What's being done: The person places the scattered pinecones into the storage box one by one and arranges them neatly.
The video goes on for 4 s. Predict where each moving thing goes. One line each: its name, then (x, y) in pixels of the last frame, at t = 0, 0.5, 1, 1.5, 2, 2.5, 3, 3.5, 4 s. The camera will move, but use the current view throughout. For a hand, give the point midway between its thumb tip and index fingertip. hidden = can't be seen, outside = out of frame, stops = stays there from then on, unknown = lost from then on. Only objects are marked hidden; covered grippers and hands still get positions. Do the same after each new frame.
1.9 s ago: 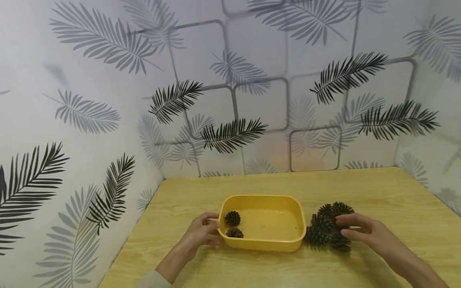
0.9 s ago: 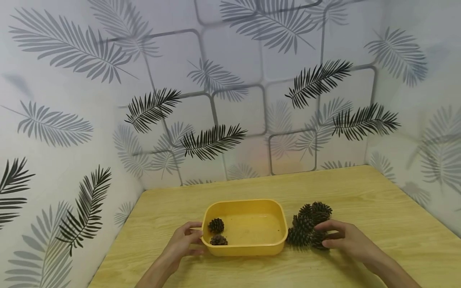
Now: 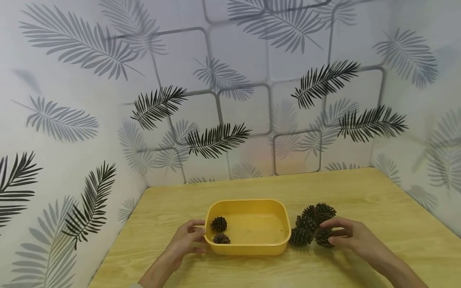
small round pinecone: (324, 237) (325, 233) (318, 223) (306, 211) (295, 208) (283, 209) (275, 208) (270, 210) (263, 209)
right hand: (318, 225) (318, 221) (311, 212) (302, 200) (292, 198) (281, 199) (274, 198) (268, 199) (262, 199)

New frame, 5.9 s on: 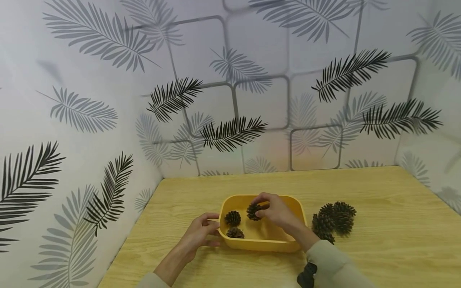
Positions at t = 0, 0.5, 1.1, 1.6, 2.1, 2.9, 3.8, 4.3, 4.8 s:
right hand: (253, 204) (251, 206) (252, 205) (252, 202) (255, 200) (269, 198) (294, 197) (304, 200) (314, 205)

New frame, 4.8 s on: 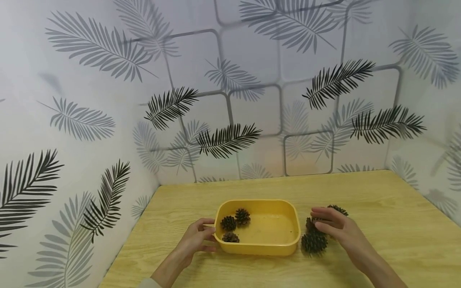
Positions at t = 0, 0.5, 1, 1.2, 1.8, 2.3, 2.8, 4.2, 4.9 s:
large dark pinecone: (314, 242) (314, 242) (314, 242) (314, 242) (312, 242) (312, 245) (316, 245) (308, 224) (295, 216)
right hand: (307, 208) (314, 213) (314, 221) (314, 224) (312, 231) (311, 236) (313, 234) (305, 207) (293, 200)

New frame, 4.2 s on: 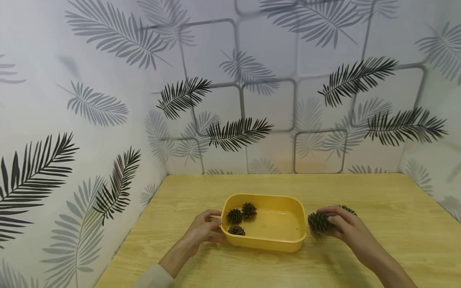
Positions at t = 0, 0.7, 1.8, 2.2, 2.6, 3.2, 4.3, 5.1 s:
large dark pinecone: (320, 222) (307, 213) (284, 215) (255, 228) stops
right hand: (315, 205) (304, 198) (284, 199) (278, 204) (274, 204) (270, 206) (273, 206) (293, 196)

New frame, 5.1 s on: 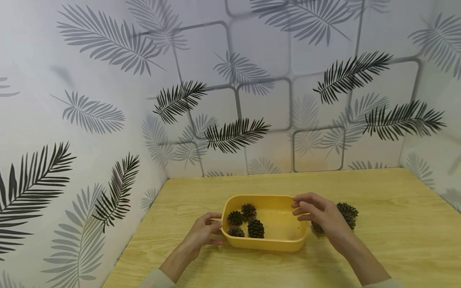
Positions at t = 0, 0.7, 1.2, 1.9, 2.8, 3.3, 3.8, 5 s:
oblong brown pinecone: (318, 226) (318, 226) (318, 226) (320, 223) (317, 226) (317, 224) (318, 213) (302, 196)
right hand: (291, 195) (316, 196) (323, 205) (315, 212) (308, 220) (310, 215) (310, 203) (301, 186)

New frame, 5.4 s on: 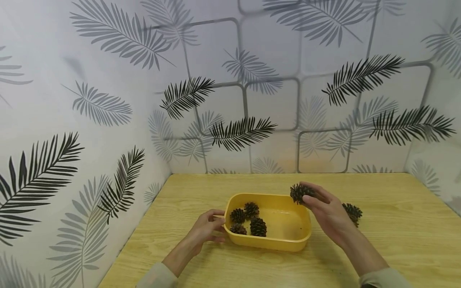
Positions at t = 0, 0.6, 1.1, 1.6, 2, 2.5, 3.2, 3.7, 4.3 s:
oblong brown pinecone: (301, 194) (289, 196) (278, 201) (270, 207) (269, 207) (269, 210) stops
right hand: (297, 185) (285, 187) (274, 191) (267, 199) (264, 202) (264, 203) (268, 199) (279, 192) (314, 197)

